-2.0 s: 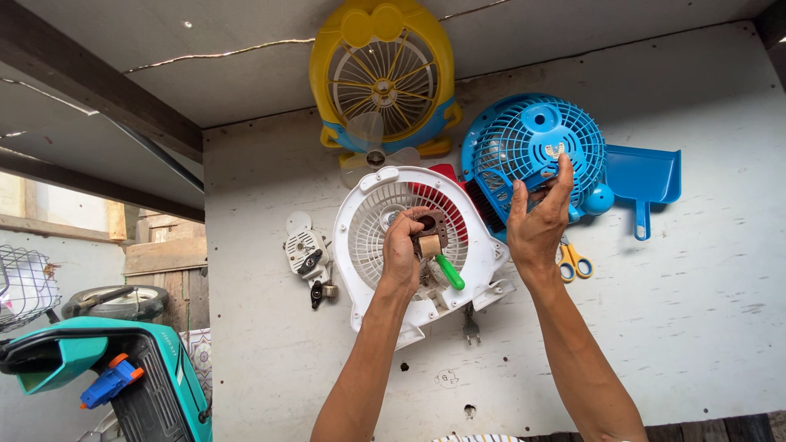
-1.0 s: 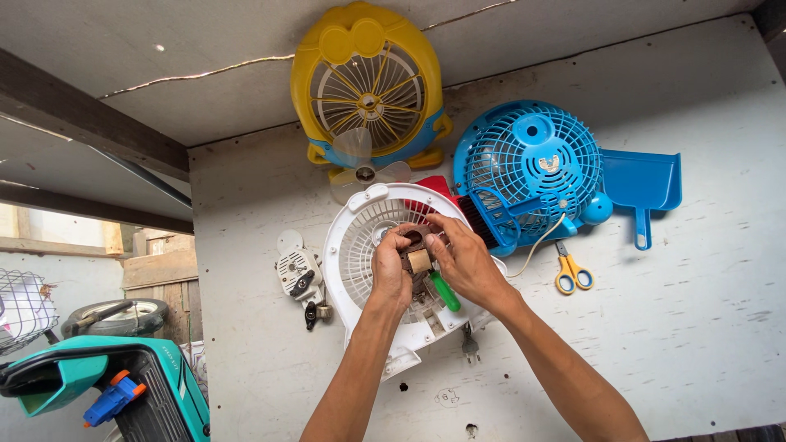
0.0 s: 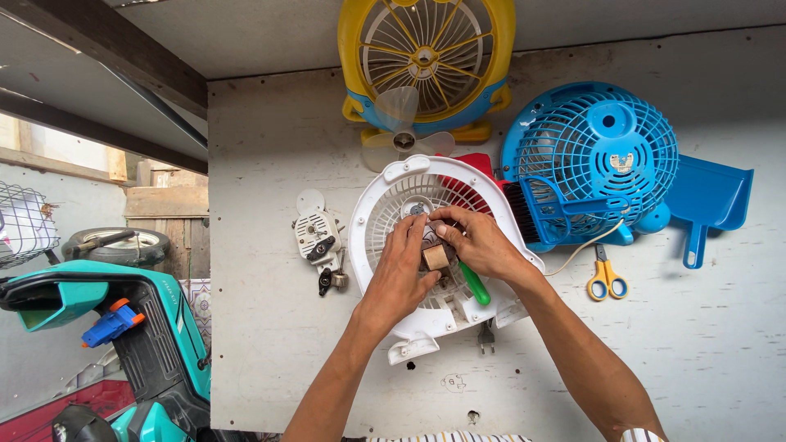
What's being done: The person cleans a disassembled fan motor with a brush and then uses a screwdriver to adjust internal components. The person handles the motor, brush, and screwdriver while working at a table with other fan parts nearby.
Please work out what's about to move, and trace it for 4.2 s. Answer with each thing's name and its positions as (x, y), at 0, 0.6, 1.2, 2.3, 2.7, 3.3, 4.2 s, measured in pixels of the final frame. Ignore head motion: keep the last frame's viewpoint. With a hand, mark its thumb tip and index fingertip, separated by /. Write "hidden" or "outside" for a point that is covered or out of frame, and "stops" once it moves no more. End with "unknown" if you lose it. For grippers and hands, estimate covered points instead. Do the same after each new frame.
brown fan motor stator with coil: (434, 250) (435, 248) (434, 248) (436, 249) (438, 251) (435, 257) (413, 276)
left hand: (438, 279)/(421, 215) (437, 281)/(421, 224) (432, 277)/(422, 222) (432, 278)/(428, 225) (430, 278)/(436, 226) (424, 263)/(424, 246) (403, 271)/(402, 251)
right hand: (437, 229)/(430, 219) (461, 248)/(463, 230) (463, 264)/(464, 242) (455, 240)/(459, 230) (445, 241)/(440, 221) (444, 254)/(439, 241) (422, 274)/(423, 245)

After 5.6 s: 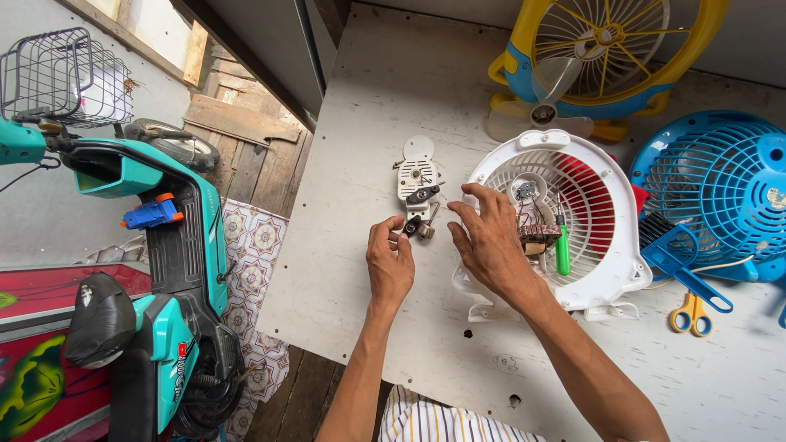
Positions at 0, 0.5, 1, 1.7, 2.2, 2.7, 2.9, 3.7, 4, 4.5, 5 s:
brown fan motor stator with coil: (536, 238) (536, 238) (536, 238) (536, 238) (536, 238) (536, 238) (536, 238) (541, 249) (541, 244) (552, 241) (557, 239)
black metal bearing bracket: (421, 195) (421, 195) (429, 203) (429, 200) (477, 202) (537, 211) (547, 216) (541, 217) (540, 219) (547, 219) (552, 224)
left hand: (404, 236)/(401, 219) (413, 216)/(406, 200) (419, 208)/(414, 195) (418, 206)/(417, 198) (472, 210)/(469, 198) (546, 223)/(552, 207) (559, 229)/(564, 216) (551, 220)/(550, 215) (550, 221)/(551, 216) (556, 224)/(554, 216) (560, 231)/(562, 221)
right hand: (451, 228)/(450, 207) (455, 215)/(456, 197) (456, 214)/(459, 194) (462, 214)/(462, 195) (506, 209)/(506, 188) (580, 227)/(581, 214) (592, 230)/(593, 216) (566, 252)/(580, 231) (569, 249)/(576, 236) (582, 248)/(595, 233) (586, 244)/(605, 228)

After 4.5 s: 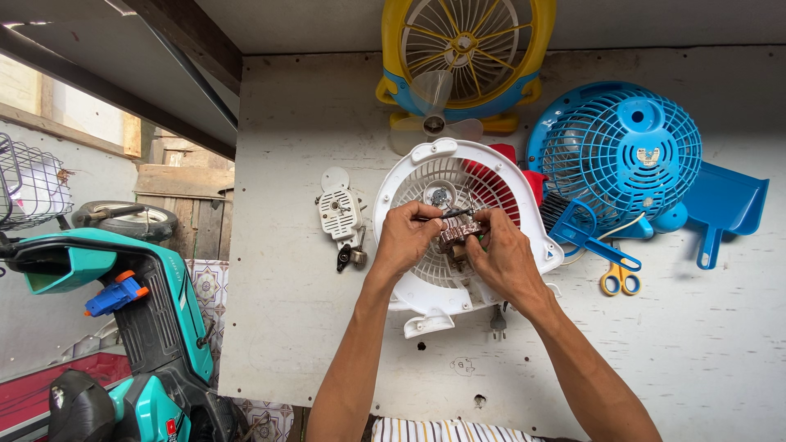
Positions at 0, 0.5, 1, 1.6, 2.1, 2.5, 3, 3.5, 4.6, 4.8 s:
left hand: (441, 224)/(440, 216) (444, 230)/(445, 220) (445, 231)/(450, 222) stops
right hand: (469, 240)/(478, 223) (470, 236)/(483, 216) (475, 234)/(479, 206) (477, 233)/(479, 204) (476, 229)/(478, 206) stops

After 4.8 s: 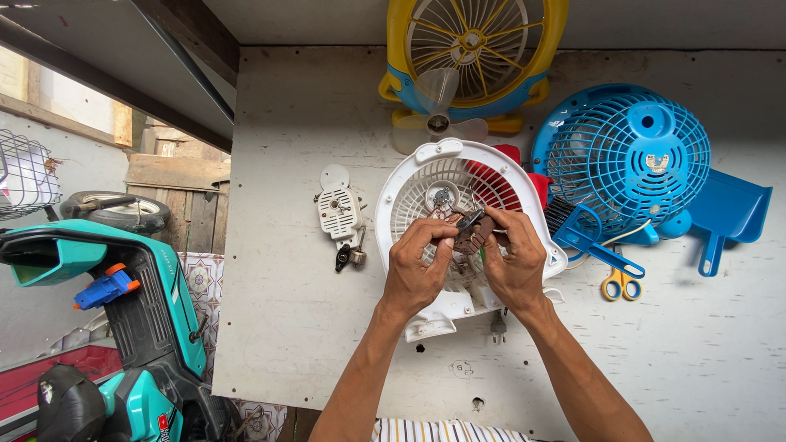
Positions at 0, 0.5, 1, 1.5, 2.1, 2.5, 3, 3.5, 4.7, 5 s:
brown fan motor stator with coil: (473, 236) (472, 235) (473, 236) (471, 236) (457, 234) (455, 228) (453, 214) (455, 229) (450, 219) (452, 221)
black metal bearing bracket: (469, 221) (469, 221) (467, 222) (469, 224) (455, 227) (453, 214) (451, 199) (453, 215) (444, 206) (447, 208)
left hand: (451, 240)/(455, 233) (449, 239)/(454, 234) (452, 241)/(455, 235) (456, 251)/(459, 235) (445, 229)/(443, 215) (441, 215)/(436, 204) (438, 201)/(435, 189) (438, 218)/(437, 207) (430, 210)/(428, 200) (432, 211)/(431, 202)
right hand: (481, 231)/(486, 209) (479, 232)/(482, 207) (478, 233)/(477, 205) (479, 232)/(478, 206) (473, 223)/(468, 209) (470, 210)/(466, 203) (470, 198)/(466, 188) (472, 217)/(467, 196) (460, 250)/(464, 242) (459, 250)/(470, 200)

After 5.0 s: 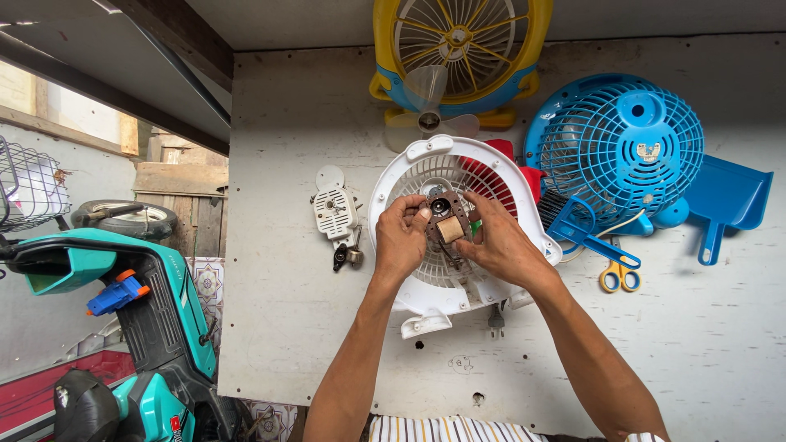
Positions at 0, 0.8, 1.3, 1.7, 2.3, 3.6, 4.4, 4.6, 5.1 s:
brown fan motor stator with coil: (447, 220) (454, 235) stops
black metal bearing bracket: (441, 207) (451, 224) (451, 225) (451, 225) stops
left hand: (427, 210)/(426, 201) (437, 224)/(438, 216) (439, 223)/(439, 214) (439, 226)/(438, 217) (429, 238)/(442, 211) (440, 264)/(430, 218) stops
right hand: (453, 249)/(464, 198) (469, 228)/(467, 211) (469, 227)/(468, 210) (466, 224)/(464, 213) (465, 225)/(465, 214) (456, 271)/(457, 211) (462, 263)/(461, 211) (466, 264)/(461, 213) (475, 251)/(466, 213)

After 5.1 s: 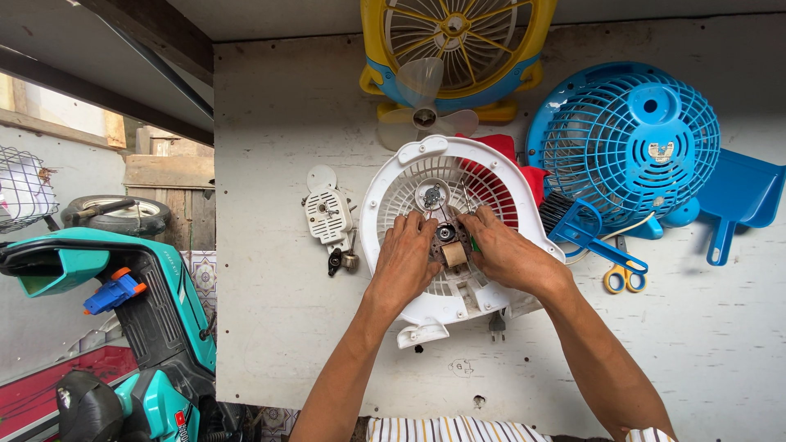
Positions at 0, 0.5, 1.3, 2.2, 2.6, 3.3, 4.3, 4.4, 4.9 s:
brown fan motor stator with coil: (450, 244) (449, 244) (451, 241) (446, 237) (446, 237) (450, 235) (419, 247) (410, 251) (384, 262)
black metal bearing bracket: (445, 233) (445, 232) (446, 231) (440, 225) (442, 223) (445, 222) (414, 236) (405, 240) (378, 251)
left hand: (436, 272)/(433, 223) (435, 272)/(431, 223) (454, 276)/(444, 216) (452, 271)/(440, 212) (449, 267)/(440, 207) (430, 235)/(427, 216) (356, 264)/(351, 249) (344, 270)/(336, 255) (352, 285)/(331, 267)
right hand: (476, 258)/(466, 217) (472, 255)/(464, 216) (479, 232)/(471, 212) (473, 222)/(469, 205) (453, 224)/(452, 201) (460, 224)/(454, 202) (431, 236)/(423, 212) (422, 239)/(412, 218) (393, 250)/(383, 228)

